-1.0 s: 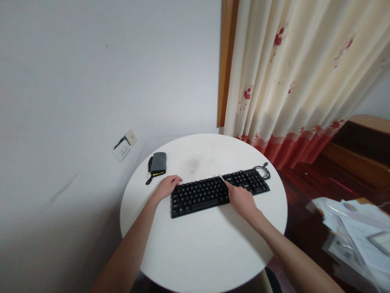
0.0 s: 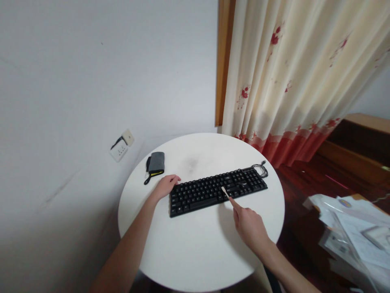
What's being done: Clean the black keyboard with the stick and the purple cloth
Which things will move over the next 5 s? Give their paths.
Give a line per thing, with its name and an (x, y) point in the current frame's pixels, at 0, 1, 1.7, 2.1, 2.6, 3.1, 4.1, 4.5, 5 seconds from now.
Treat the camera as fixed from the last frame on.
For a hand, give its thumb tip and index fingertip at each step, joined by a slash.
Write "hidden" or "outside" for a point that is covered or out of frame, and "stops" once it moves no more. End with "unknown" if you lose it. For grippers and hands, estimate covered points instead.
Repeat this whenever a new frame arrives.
small white cleaning brush stick: (227, 195) (227, 188) (227, 182) (227, 183) (226, 180) (232, 189) (227, 182) (229, 184) (227, 194)
right hand: (237, 211)/(232, 199) (236, 202)/(231, 192) (235, 194)/(230, 186) (235, 194)/(230, 186) (234, 192)/(230, 184) (242, 204)/(237, 193) (234, 194)/(230, 184) (238, 198)/(233, 188) (238, 212)/(232, 199)

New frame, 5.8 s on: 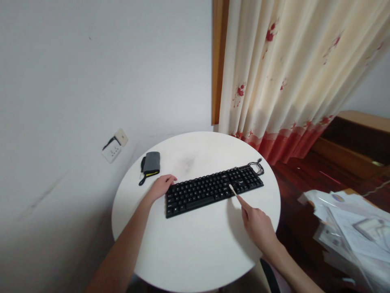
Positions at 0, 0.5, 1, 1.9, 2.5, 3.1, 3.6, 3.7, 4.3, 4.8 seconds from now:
small white cleaning brush stick: (235, 192) (233, 186) (234, 180) (232, 177) (226, 175) (220, 175) (233, 170) (231, 170) (238, 180) (234, 173)
right hand: (244, 210)/(239, 197) (242, 202)/(238, 191) (248, 189)/(240, 182) (242, 182)/(237, 180) (233, 184)/(227, 177) (228, 186)/(221, 177) (240, 178)/(235, 172) (239, 178)/(233, 172) (248, 191)/(241, 182) (242, 183)/(236, 175)

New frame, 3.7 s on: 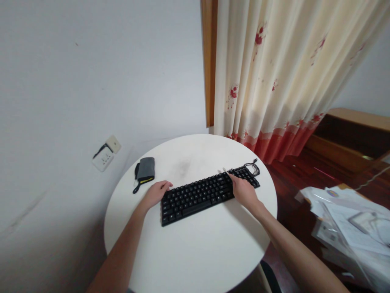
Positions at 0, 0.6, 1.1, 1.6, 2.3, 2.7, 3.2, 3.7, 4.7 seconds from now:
small white cleaning brush stick: (227, 173) (234, 182) (230, 176) (233, 179) (232, 189) (231, 171) (237, 182) (238, 177) (241, 180)
right hand: (235, 181)/(229, 174) (244, 193)/(238, 185) (238, 185)/(233, 177) (243, 191)/(237, 182) (244, 201)/(238, 191) (238, 178)/(234, 173) (246, 194)/(242, 185) (247, 188)/(242, 180) (251, 192)/(245, 184)

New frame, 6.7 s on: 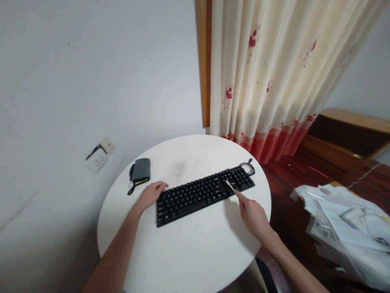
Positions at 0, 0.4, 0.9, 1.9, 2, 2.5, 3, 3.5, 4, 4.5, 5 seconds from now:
small white cleaning brush stick: (232, 187) (239, 196) (236, 172) (238, 173) (238, 175) (249, 182) (244, 176) (256, 180) (248, 175) (259, 180) (247, 174)
right hand: (242, 202)/(236, 192) (252, 211)/(246, 201) (245, 180)/(239, 175) (245, 181)/(240, 176) (246, 183)/(240, 177) (261, 194)/(254, 186) (254, 186)/(249, 180) (267, 193)/(260, 185) (257, 185)/(252, 178) (270, 194)/(264, 186) (255, 184)/(250, 177)

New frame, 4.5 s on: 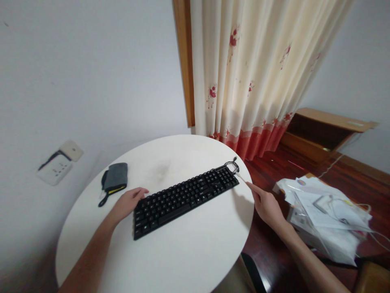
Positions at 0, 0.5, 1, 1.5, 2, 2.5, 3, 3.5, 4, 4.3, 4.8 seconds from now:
small white cleaning brush stick: (243, 179) (231, 173) (244, 184) (230, 172) (244, 190) (225, 172) (241, 192) (221, 172) (232, 188) (237, 177) (231, 178)
right hand: (253, 192)/(247, 184) (240, 183)/(235, 176) (255, 195)/(248, 188) (238, 179)/(233, 174) (257, 201)/(249, 194) (232, 178)/(227, 174) (253, 204)/(246, 196) (229, 178)/(225, 174) (244, 199)/(238, 191) (245, 185)/(240, 179) (240, 188)/(235, 182)

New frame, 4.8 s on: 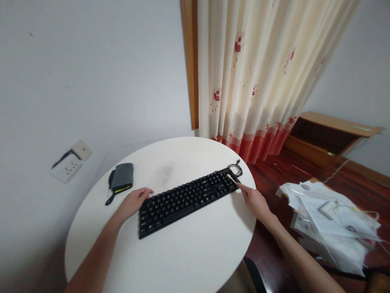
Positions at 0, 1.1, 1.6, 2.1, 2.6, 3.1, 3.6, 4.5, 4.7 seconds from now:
small white cleaning brush stick: (234, 181) (234, 182) (244, 187) (231, 176) (244, 191) (232, 173) (248, 188) (250, 190) (249, 181)
right hand: (244, 190)/(238, 184) (244, 190)/(238, 184) (255, 198)/(249, 192) (239, 184)/(234, 179) (256, 203)/(249, 195) (239, 179)/(234, 175) (258, 199)/(252, 193) (260, 196)/(253, 192) (258, 190)/(252, 186)

